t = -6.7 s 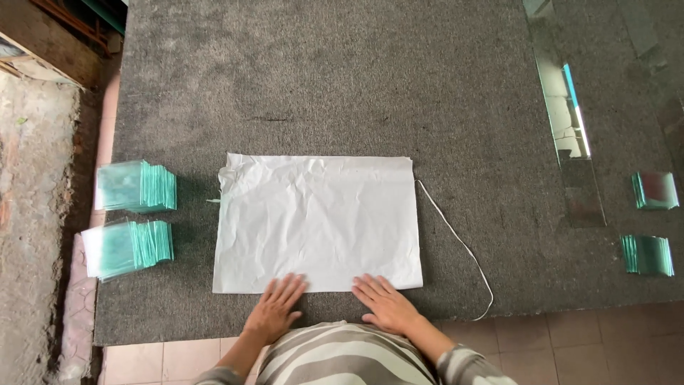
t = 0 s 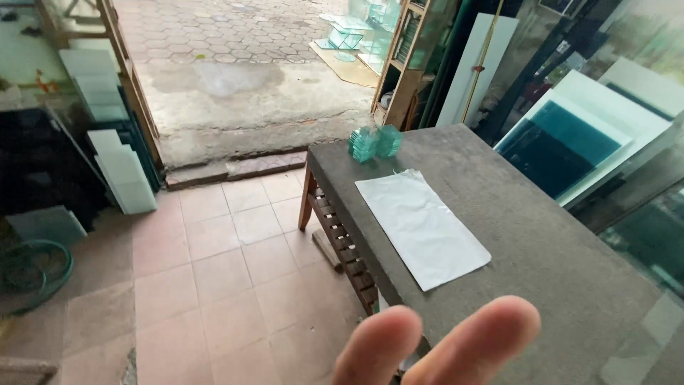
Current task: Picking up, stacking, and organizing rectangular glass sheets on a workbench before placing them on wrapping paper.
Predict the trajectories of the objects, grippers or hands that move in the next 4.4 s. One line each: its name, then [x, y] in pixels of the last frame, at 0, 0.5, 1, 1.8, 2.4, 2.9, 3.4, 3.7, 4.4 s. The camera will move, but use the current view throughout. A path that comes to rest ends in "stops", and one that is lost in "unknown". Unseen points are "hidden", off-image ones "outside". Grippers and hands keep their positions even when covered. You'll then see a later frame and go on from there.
stack of green glass squares: [362, 145] [362, 145] [362, 145] [365, 142] [363, 143] [388, 171] [433, 208] [439, 208] [439, 205]

